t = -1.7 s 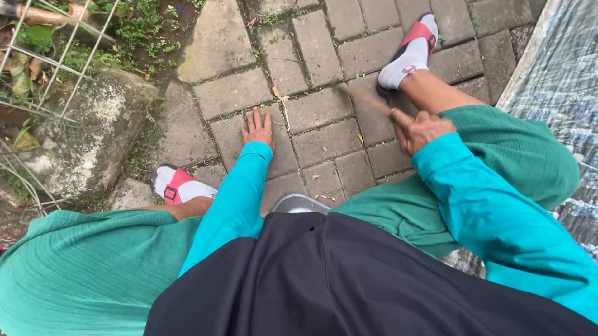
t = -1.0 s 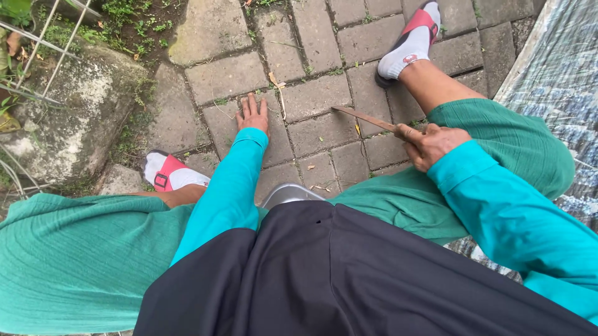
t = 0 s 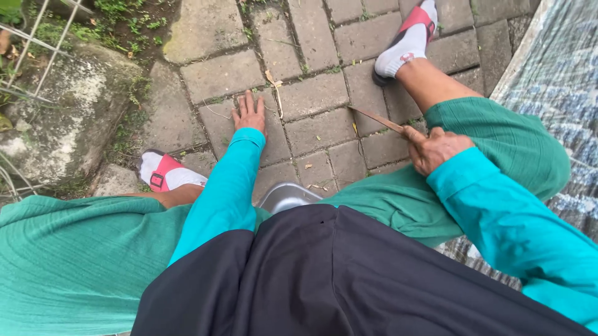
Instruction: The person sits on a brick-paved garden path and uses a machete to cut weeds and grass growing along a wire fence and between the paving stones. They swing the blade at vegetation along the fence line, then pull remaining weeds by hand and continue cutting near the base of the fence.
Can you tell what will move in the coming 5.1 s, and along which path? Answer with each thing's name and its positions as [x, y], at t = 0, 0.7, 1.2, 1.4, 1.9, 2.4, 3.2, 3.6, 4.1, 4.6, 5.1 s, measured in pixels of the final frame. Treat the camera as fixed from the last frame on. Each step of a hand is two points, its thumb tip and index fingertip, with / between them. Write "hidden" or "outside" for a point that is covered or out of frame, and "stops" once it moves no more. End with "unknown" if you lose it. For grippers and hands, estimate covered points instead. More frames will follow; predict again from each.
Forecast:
rusty machete with curved wooden handle: [392, 126] [370, 92] outside outside outside outside outside outside [394, 12] outside outside
left hand: [258, 128]/[259, 95] [264, 123]/[272, 106] [255, 120]/[257, 106] [258, 118]/[257, 96] [276, 84]/[249, 57] [281, 83]/[244, 57] [281, 80]/[243, 59] [281, 82]/[244, 60] stops
right hand: [409, 149]/[401, 129] [388, 109]/[394, 88] outside outside/[434, 9] [396, 9]/[401, 16] [404, 12]/[405, 22] [406, 15]/[407, 24] [402, 21]/[403, 30] [404, 34]/[406, 43] [407, 16]/[409, 29] [397, 1]/[400, 10]

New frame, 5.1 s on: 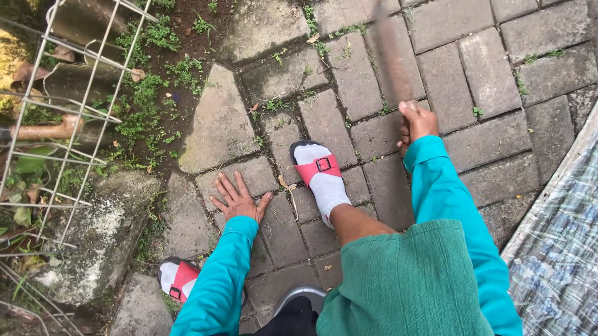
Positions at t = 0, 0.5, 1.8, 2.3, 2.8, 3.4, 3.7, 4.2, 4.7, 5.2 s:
rusty machete with curved wooden handle: [399, 77] [373, 89] [347, 99] [363, 78] [347, 68] [355, 65] [357, 75] [354, 80] [352, 92] [376, 86]
right hand: [396, 108]/[400, 117] [378, 114]/[382, 124] [355, 128]/[360, 132] [362, 107]/[368, 110] [350, 96]/[355, 103] [356, 93]/[362, 98] [356, 100]/[361, 109] [360, 106]/[365, 114] [362, 116]/[366, 121] [399, 109]/[406, 97]

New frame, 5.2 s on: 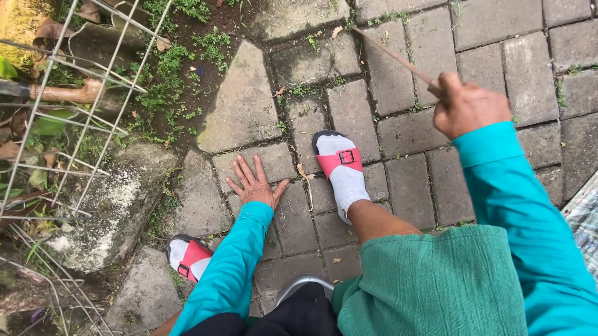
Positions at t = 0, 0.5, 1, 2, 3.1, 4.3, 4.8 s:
rusty machete with curved wooden handle: [416, 71] [435, 30] [395, 37] [370, 58] [383, 59] [405, 66] [422, 74]
right hand: [437, 99]/[447, 86] [451, 41]/[455, 27] [416, 44]/[428, 43] [384, 76]/[391, 62] [401, 77]/[406, 61] [420, 86]/[421, 74] [442, 106]/[440, 79]

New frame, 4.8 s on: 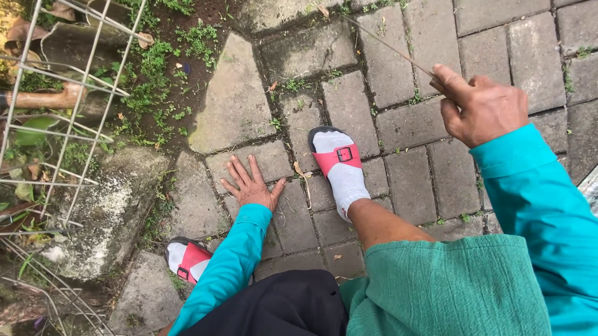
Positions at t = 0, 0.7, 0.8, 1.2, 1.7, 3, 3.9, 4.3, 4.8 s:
rusty machete with curved wooden handle: [419, 66] [441, 40] [473, 19] [474, 33] [482, 24] [346, 91] [275, 29] [238, 90] [220, 73]
right hand: [441, 100]/[438, 71] [502, 49]/[483, 44] [527, 52]/[506, 43] [510, 56]/[496, 48] [534, 67]/[513, 50] [373, 125]/[372, 103] [299, 58]/[304, 69] [261, 114]/[267, 114] [246, 103]/[251, 105]

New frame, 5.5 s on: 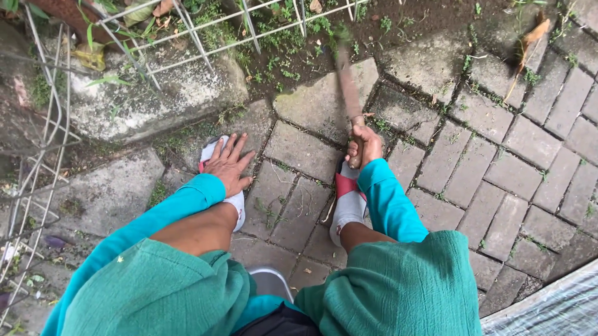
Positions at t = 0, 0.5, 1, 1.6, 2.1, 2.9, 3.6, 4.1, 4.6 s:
rusty machete with curved wooden handle: [352, 105] [368, 101] [348, 114] [358, 114] [363, 112] [384, 101] [365, 115] stops
left hand: [250, 180]/[253, 152] [251, 181]/[254, 153] [251, 183]/[254, 155] [251, 181]/[254, 153] [250, 182]/[252, 153] [250, 181]/[252, 153] [247, 178]/[249, 151] [243, 167]/[243, 139] [239, 167]/[242, 143]
right hand: [359, 126]/[356, 132] [362, 129]/[360, 134] [358, 141]/[355, 146] [370, 138]/[363, 143] [372, 132]/[368, 136] [387, 129]/[379, 130] [412, 95]/[412, 95] [432, 85]/[431, 84] [373, 44]/[377, 29]

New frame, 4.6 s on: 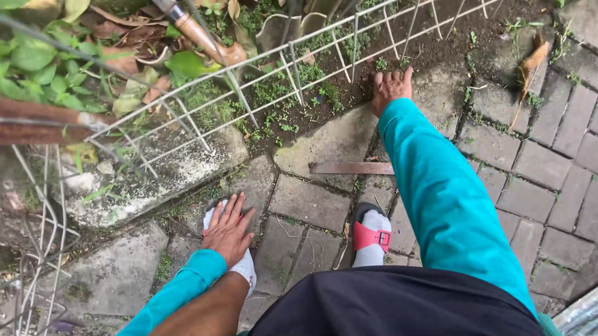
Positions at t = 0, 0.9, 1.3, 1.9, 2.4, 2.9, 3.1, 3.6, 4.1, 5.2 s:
right hand: [379, 91]/[383, 75] [380, 80]/[386, 64] [385, 83]/[388, 80] [397, 76]/[398, 69] [367, 72]/[371, 63] [348, 66]/[346, 57] [339, 66]/[342, 44] [323, 63]/[332, 40] [322, 57]/[327, 44] [328, 62]/[329, 56]

